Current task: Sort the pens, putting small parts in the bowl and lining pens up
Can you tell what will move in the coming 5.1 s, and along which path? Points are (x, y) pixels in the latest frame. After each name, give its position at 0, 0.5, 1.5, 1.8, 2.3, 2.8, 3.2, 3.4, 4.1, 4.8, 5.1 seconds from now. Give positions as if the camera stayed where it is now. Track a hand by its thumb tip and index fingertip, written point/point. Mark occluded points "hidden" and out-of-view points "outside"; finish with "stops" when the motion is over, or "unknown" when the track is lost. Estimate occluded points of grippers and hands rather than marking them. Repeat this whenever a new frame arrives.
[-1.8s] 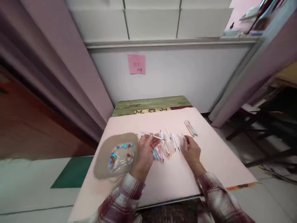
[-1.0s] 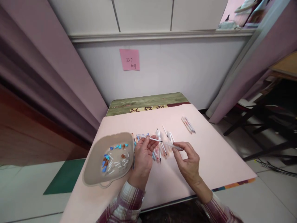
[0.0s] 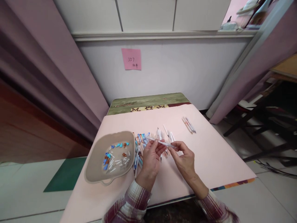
white pen with translucent barrel: (160, 142) (159, 143) (160, 144) (160, 145) (159, 144) (158, 146) (163, 146) (177, 130) (184, 123) stops
left hand: (158, 140)/(157, 141) (156, 139)/(155, 141) (158, 140)/(157, 142) (159, 140)/(158, 142) (158, 140)/(156, 142) (158, 142)/(156, 143) (162, 144)/(158, 141) (167, 154)/(165, 148) (171, 163)/(174, 162) (172, 166)/(174, 163) (166, 160)/(168, 158)
right hand: (170, 148)/(172, 146) (167, 149)/(171, 146) (166, 151)/(169, 151) (165, 152)/(169, 150) (166, 151)/(168, 156) (165, 153)/(167, 156) (170, 151)/(170, 152) (182, 138)/(182, 139) (188, 129)/(190, 131) (171, 138)/(171, 141) (164, 136)/(166, 138)

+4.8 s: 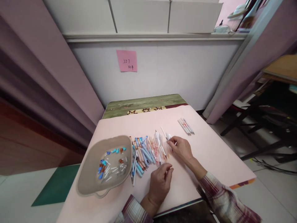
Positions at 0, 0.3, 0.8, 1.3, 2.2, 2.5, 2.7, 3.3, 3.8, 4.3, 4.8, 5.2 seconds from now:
white pen with translucent barrel: hidden hidden (162, 141) (162, 144) (147, 135) (146, 135) (146, 136) (151, 138) (145, 136) (145, 135) (148, 136) (149, 136)
white pen refill: (164, 133) (164, 133) (164, 133) (164, 133) (162, 130) (161, 141) (161, 142) (156, 139) hidden hidden hidden hidden
translucent pen barrel: hidden hidden hidden hidden hidden hidden hidden hidden (165, 149) (165, 149) (171, 140) (173, 138)
left hand: (172, 171)/(174, 167) (165, 165)/(168, 163) (166, 164)/(167, 163) (163, 142)/(163, 142) (149, 136)/(151, 134) (150, 137)/(150, 136) (150, 138)/(150, 136) (153, 138)/(153, 138) (145, 138)/(145, 135) (145, 137)/(146, 134) (148, 136)/(148, 134) (150, 137)/(149, 135)
right hand: (170, 141)/(170, 144) (163, 139)/(165, 141) (165, 139)/(164, 139) (166, 146)/(165, 147) (163, 126)/(163, 128) (163, 142)/(164, 145) (163, 144)/(163, 146) (164, 140)/(166, 135) (176, 144)/(177, 147) (166, 151)/(170, 152) (173, 144)/(173, 146) (175, 141)/(175, 138)

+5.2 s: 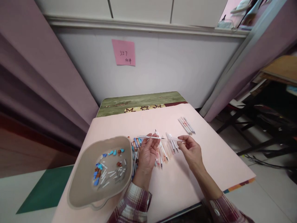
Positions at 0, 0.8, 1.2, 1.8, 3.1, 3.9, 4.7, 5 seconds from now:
white pen with translucent barrel: (150, 138) (149, 137) (149, 137) (149, 137) (151, 138) (158, 140) stops
translucent pen barrel: (176, 139) (170, 150) hidden hidden hidden hidden hidden hidden
translucent pen barrel: hidden (169, 137) (168, 138) (173, 144) (169, 146) (167, 145) hidden hidden
left hand: (152, 138)/(151, 136) (149, 137)/(149, 136) (149, 138)/(149, 136) (149, 138)/(149, 136) (153, 139)/(152, 138) (157, 140)/(156, 140) stops
right hand: (179, 142)/(179, 139) (171, 149)/(172, 149) (169, 137)/(171, 137) (173, 145)/(174, 146) (168, 147)/(168, 146) (166, 146)/(169, 145) (167, 146)/(168, 153) (167, 146)/(168, 155)

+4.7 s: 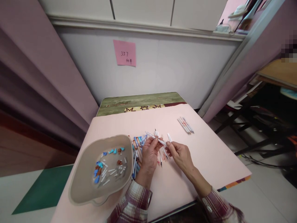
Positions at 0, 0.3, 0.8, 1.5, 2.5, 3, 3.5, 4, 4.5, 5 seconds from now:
white pen with translucent barrel: (158, 140) (158, 140) (160, 142) (161, 143) (182, 127) stops
white pen with translucent barrel: hidden hidden hidden hidden hidden hidden hidden (156, 135) (160, 133) (149, 132)
left hand: (158, 138)/(157, 139) (158, 139)/(158, 139) (159, 139)/(158, 139) (163, 140)/(162, 139) (149, 137)/(151, 136) (152, 149)/(153, 149) (162, 153)/(162, 154) (154, 135)/(154, 136) (162, 135)/(160, 135) (151, 135)/(151, 135)
right hand: (167, 144)/(168, 151) (167, 144)/(168, 152) (164, 148)/(167, 147) (167, 148)/(168, 155) (176, 138)/(176, 141) (161, 137)/(162, 139) (160, 136)/(161, 134) (159, 134)/(160, 132) (166, 127)/(165, 133) (178, 143)/(177, 145)

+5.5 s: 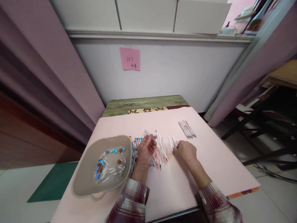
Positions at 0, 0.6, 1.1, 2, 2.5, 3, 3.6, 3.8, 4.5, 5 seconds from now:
white pen refill: (174, 142) (154, 147) (151, 146) hidden hidden hidden hidden hidden hidden hidden
translucent pen barrel: hidden hidden hidden hidden hidden hidden (163, 153) (163, 154) (168, 144) (171, 143)
left hand: (151, 137)/(152, 137) (151, 137)/(151, 137) (155, 138)/(155, 139) (145, 138)/(146, 136) (144, 138)/(145, 135) (144, 138)/(145, 135) (145, 138)/(146, 135) (145, 138)/(146, 136) (148, 137)/(148, 137) (148, 136)/(149, 137)
right hand: (179, 148)/(180, 149) (169, 152)/(168, 153) (168, 148)/(168, 150) (175, 149)/(175, 151) (174, 152)/(173, 152) (172, 139)/(171, 140) (164, 149)/(166, 152) (162, 157)/(165, 158) (172, 147)/(173, 148) (175, 147)/(175, 148)

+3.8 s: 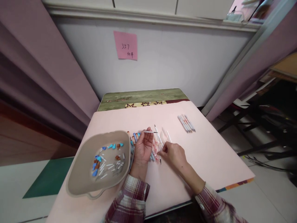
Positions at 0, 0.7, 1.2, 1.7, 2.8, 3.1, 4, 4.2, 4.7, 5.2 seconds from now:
white pen with translucent barrel: (148, 132) (150, 133) (151, 133) (152, 134) (159, 137) (158, 136) (160, 138) (159, 137) (160, 138) (162, 139)
translucent pen barrel: (162, 149) (168, 140) (172, 139) (171, 140) hidden hidden hidden hidden hidden hidden
left hand: (143, 133)/(145, 131) (146, 132)/(148, 132) (147, 132)/(148, 132) (151, 133)/(151, 133) (157, 135)/(158, 136) (157, 135)/(157, 135) (158, 135)/(158, 136) (158, 135)/(158, 136) (159, 135)/(158, 136) (163, 136)/(160, 136)
right hand: (161, 153)/(164, 153) (173, 143)/(173, 144) (176, 142)/(176, 144) (174, 143)/(174, 144) (172, 141)/(172, 150) (169, 143)/(171, 147) (169, 142)/(169, 148) (166, 145)/(169, 144) (167, 145)/(170, 149) (169, 146)/(170, 148)

